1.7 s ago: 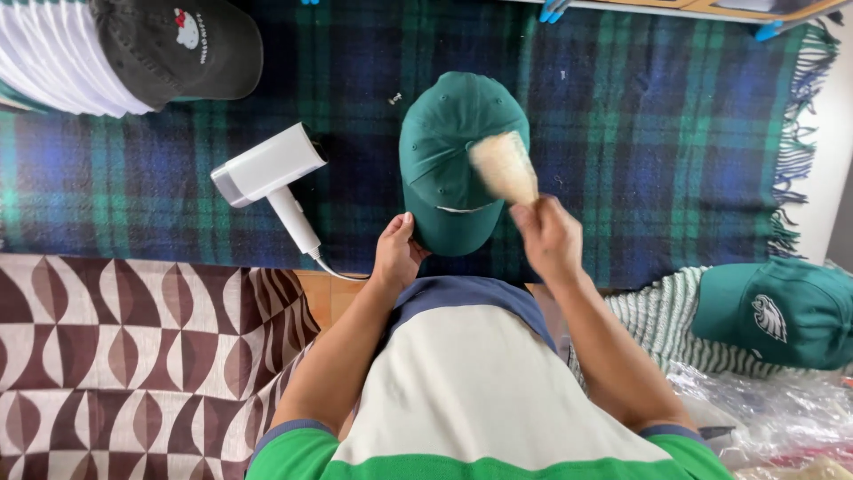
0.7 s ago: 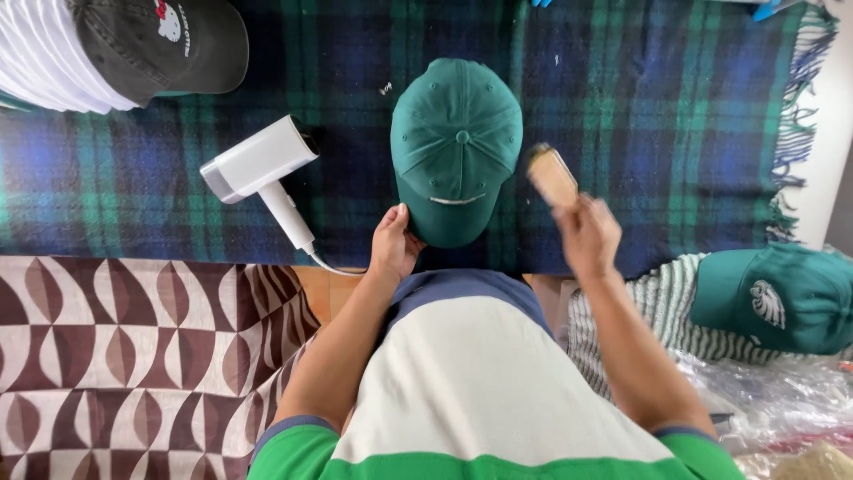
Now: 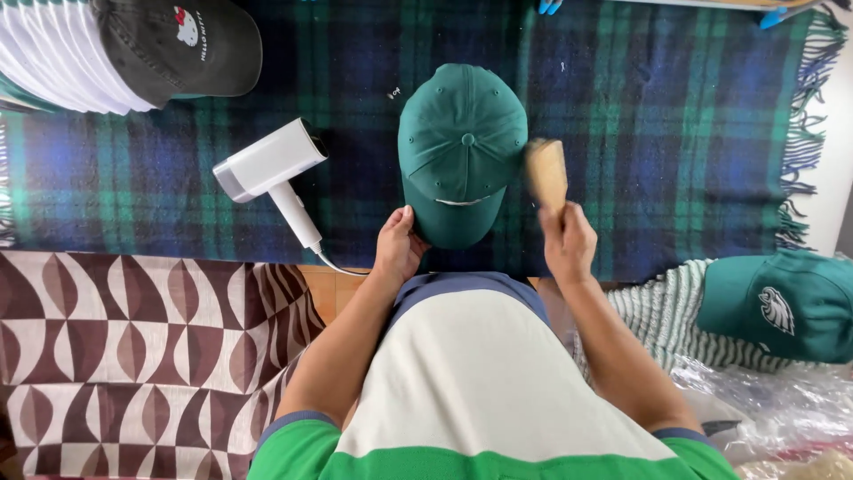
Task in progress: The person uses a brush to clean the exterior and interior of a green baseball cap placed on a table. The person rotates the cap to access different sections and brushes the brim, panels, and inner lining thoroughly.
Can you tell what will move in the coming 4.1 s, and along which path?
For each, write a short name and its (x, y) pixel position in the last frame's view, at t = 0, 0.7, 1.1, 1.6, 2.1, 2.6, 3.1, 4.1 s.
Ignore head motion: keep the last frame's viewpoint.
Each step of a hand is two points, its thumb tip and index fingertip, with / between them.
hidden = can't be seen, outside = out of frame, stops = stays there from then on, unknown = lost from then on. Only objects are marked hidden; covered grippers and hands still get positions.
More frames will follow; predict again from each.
wooden cleaning brush: (548, 180) (549, 147) (540, 173) (536, 157) (533, 109) (529, 130) (545, 82) (421, 51)
left hand: (407, 209)/(415, 214) (394, 137)/(385, 112) (454, 73)/(458, 67) (452, 68)/(457, 62) (448, 73)/(453, 68) (453, 66)/(458, 68) (482, 123)/(480, 96) (405, 62)/(399, 66)
right hand: (549, 210)/(554, 218) (546, 180)/(541, 180) (541, 206)/(523, 218) (537, 188)/(526, 205) (544, 137)/(538, 153) (539, 167)/(539, 175) (541, 135)/(547, 137) (516, 139)/(513, 130)

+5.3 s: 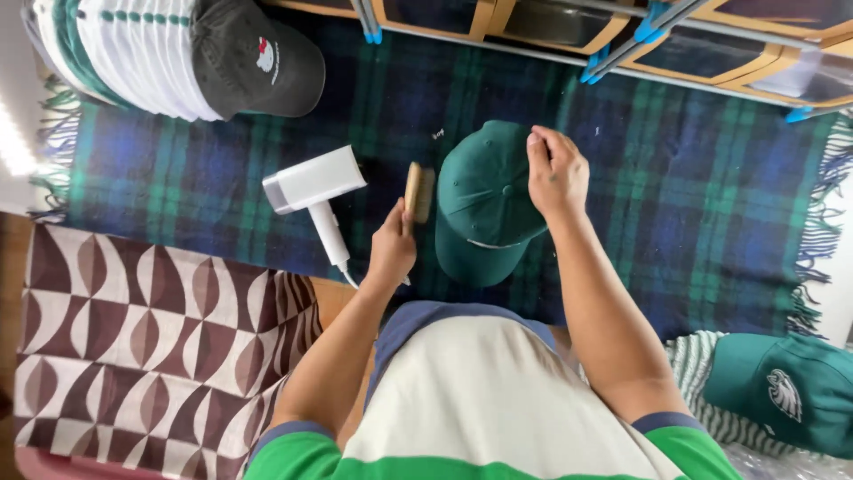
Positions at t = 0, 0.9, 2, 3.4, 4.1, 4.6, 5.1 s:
wooden cleaning brush: (417, 197) (456, 162) (476, 118) (467, 179) (479, 222) (415, 233) (437, 284)
left hand: (409, 210)/(402, 198) (435, 195)/(430, 164) (453, 139)/(449, 133) (448, 217)/(445, 182) (466, 251)/(459, 221) (422, 257)/(424, 260) (383, 244)/(409, 239)
right hand: (536, 135)/(535, 129) (545, 145)/(543, 130) (559, 158)/(561, 147) (560, 150)/(553, 138) (560, 153)/(553, 143) (433, 299)/(431, 259) (469, 305)/(460, 286)

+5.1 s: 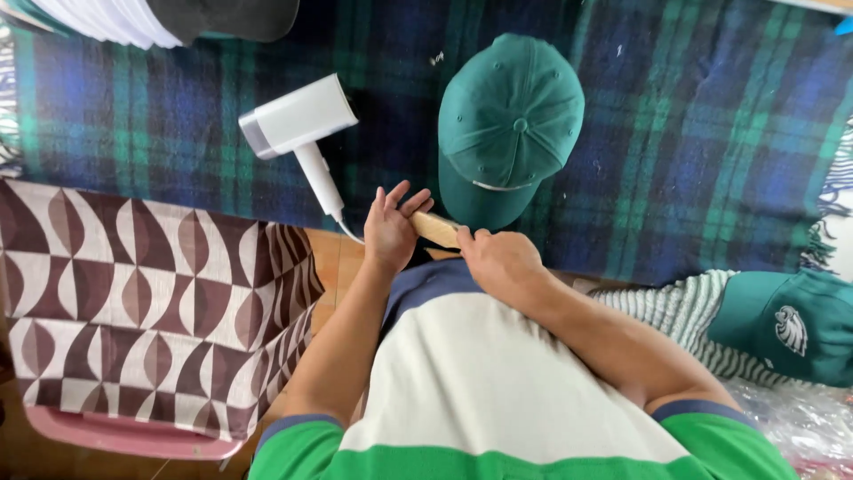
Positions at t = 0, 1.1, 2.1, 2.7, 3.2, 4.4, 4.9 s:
green baseball cap: (507, 131) (508, 132) (509, 131) (512, 121) (509, 129) (533, 124) (538, 129)
wooden cleaning brush: (440, 231) (566, 212) (602, 196) (486, 209) (526, 208) (569, 122) (588, 159)
left hand: (379, 189)/(407, 183) (441, 174)/(447, 179) (441, 171)/(449, 179) (440, 172)/(446, 181) (442, 176)/(447, 185) (479, 130)/(467, 89) (488, 124)/(479, 78)
right hand: (475, 251)/(465, 231) (580, 237)/(584, 225) (606, 224)/(620, 212) (518, 218)/(531, 229) (548, 220)/(560, 208) (580, 166)/(573, 165) (590, 190)/(575, 198)

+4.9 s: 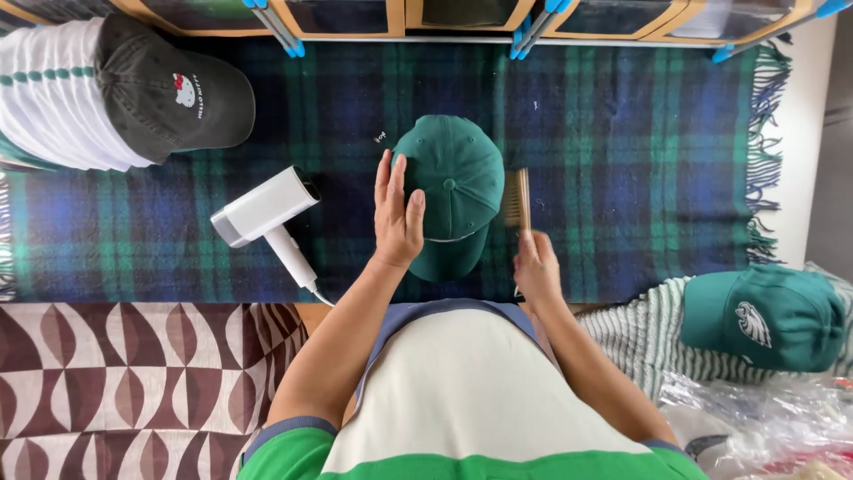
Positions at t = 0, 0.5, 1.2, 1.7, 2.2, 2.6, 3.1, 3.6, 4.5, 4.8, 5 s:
wooden cleaning brush: (520, 204) (511, 169) (509, 122) (428, 119) (468, 111) (453, 155) (406, 176) (376, 188) (412, 215) (393, 254) (401, 255)
left hand: (417, 192)/(402, 157) (416, 191)/(403, 157) (423, 187)/(401, 151) (423, 153)/(407, 140) (448, 111)/(440, 129) (434, 182)/(423, 151) (397, 208)/(380, 182) (373, 220)/(349, 195) (397, 252)/(400, 235) (354, 243)/(394, 236) (351, 239)/(390, 241)
right hand: (527, 231)/(517, 239) (521, 181)/(518, 195) (526, 157)/(531, 161) (464, 203)/(469, 179) (467, 201)/(468, 191) (486, 170)/(492, 155) (490, 160)/(490, 136) (493, 158)/(493, 137) (435, 253)/(444, 221) (431, 276)/(422, 252) (435, 272)/(442, 274)

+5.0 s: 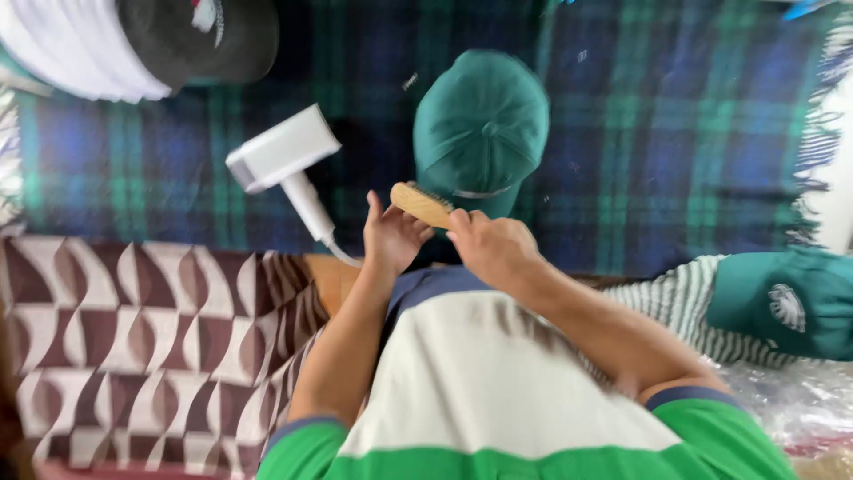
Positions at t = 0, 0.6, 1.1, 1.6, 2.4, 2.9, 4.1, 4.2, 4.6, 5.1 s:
green baseball cap: (480, 136) (476, 145) (476, 148) (475, 145) (487, 60) (489, 24) (475, 173) (476, 170) (487, 179) (483, 181)
wooden cleaning brush: (426, 207) (562, 210) (615, 165) (580, 141) (580, 136) (580, 136) (580, 136) (580, 136) (580, 136) (590, 125)
left hand: (369, 193)/(410, 196) (418, 194)/(423, 193) (419, 192)/(424, 194) (402, 165)/(404, 153) (424, 29)/(420, 23) (418, 1)/outside (419, 181)/(435, 211) (428, 186)/(431, 216) (433, 150)/(419, 131) (433, 206)/(422, 194)
right hand: (460, 229)/(467, 231) (570, 234)/(588, 235) (608, 197)/(618, 207) (567, 173)/(601, 144) (565, 32)/(532, 31) outside (532, 168)/(534, 165) (531, 164)/(537, 161) (545, 156)/(554, 145) (595, 165)/(614, 134)

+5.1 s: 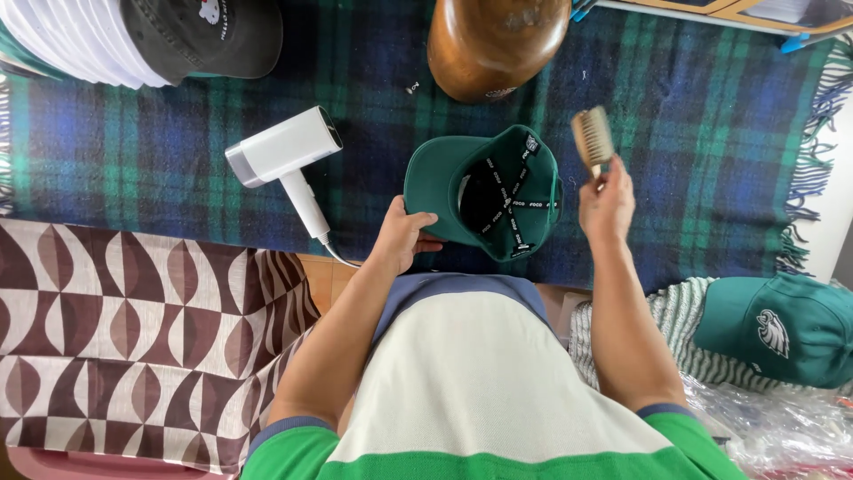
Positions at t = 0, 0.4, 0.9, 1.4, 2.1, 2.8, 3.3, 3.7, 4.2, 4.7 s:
green baseball cap: (484, 193) (484, 192) (484, 196) (494, 188) (492, 194) (500, 189) (501, 201) (505, 192) (500, 196) (493, 200)
wooden cleaning brush: (593, 145) (483, 169) (510, 127) (437, 204) (492, 146) (450, 200) (475, 154) (441, 216) (459, 191) (504, 148)
left hand: (434, 215)/(423, 203) (440, 206)/(431, 195) (440, 215)/(432, 201) (448, 218)/(440, 202) (448, 220)/(440, 207) (452, 226)/(442, 209) (458, 230)/(449, 212) (455, 228)/(444, 210) stops
right hand: (596, 184)/(616, 156) (494, 200)/(505, 171) (504, 155)/(529, 135) (456, 217)/(469, 203) (492, 173)/(512, 178) (464, 220)/(486, 213) (483, 182)/(508, 187) (457, 233)/(483, 227) (475, 215)/(498, 212) (505, 177)/(524, 186)

